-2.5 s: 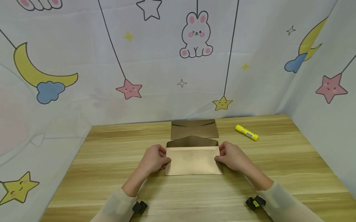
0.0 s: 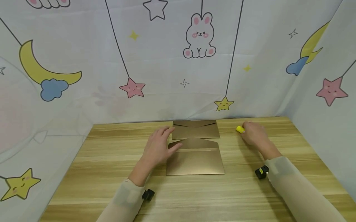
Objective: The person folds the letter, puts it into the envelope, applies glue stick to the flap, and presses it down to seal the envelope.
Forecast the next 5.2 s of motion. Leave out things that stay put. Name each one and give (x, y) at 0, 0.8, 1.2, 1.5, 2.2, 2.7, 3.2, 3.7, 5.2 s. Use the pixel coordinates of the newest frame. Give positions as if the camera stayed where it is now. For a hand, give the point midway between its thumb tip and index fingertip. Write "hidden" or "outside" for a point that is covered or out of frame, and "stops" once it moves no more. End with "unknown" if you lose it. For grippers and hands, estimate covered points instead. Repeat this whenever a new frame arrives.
yellow glue stick: (244, 131) (229, 130) (211, 136) (202, 139) (196, 138) (195, 138) stops
yellow glue stick cap: (240, 129) (225, 121) (213, 126) (208, 132) (202, 136) (200, 139) (201, 138) stops
left hand: (175, 136) (180, 135) (188, 138) (194, 140) (191, 141) stops
right hand: (239, 130) (221, 123) (206, 129) (199, 134) (198, 135) (198, 137) stops

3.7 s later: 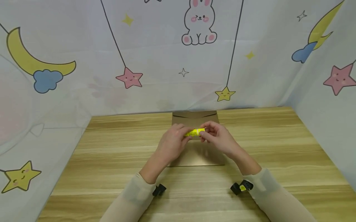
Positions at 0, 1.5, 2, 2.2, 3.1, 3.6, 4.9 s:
yellow glue stick: (192, 133) (190, 134) (188, 131) (187, 130) (184, 129) stops
yellow glue stick cap: (201, 131) (203, 130) (211, 123) (219, 120) (242, 124) stops
left hand: (189, 134) (188, 134) (186, 130) (185, 129) (182, 128) stops
right hand: (196, 131) (198, 131) (206, 124) (214, 119) (236, 122) (238, 122) (188, 133)

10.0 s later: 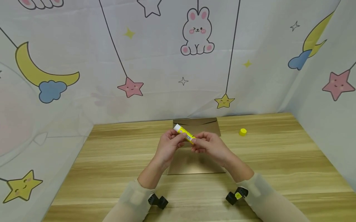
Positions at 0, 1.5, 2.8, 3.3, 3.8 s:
right hand: (189, 140) (189, 140) (189, 141) (189, 138) (193, 132)

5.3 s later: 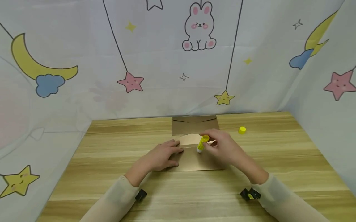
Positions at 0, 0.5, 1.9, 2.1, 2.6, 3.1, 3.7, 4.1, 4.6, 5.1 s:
yellow glue stick: (202, 144) (197, 148) (200, 149) (201, 149) (188, 148) (191, 148) (201, 148) (188, 149) (194, 148) (202, 145)
right hand: (198, 139) (191, 143) (193, 143) (194, 143) (182, 144) (185, 142) (193, 143) (182, 144) (187, 143) (196, 141)

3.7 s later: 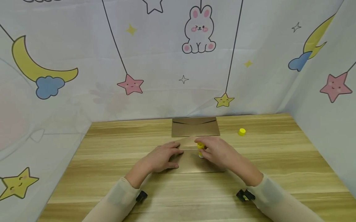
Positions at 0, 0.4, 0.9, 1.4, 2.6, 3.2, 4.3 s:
yellow glue stick: (201, 150) (189, 151) (194, 150) (202, 147) (199, 121) (193, 122) (191, 123)
right hand: (193, 145) (183, 146) (187, 145) (196, 143) (204, 122) (199, 125) (195, 129)

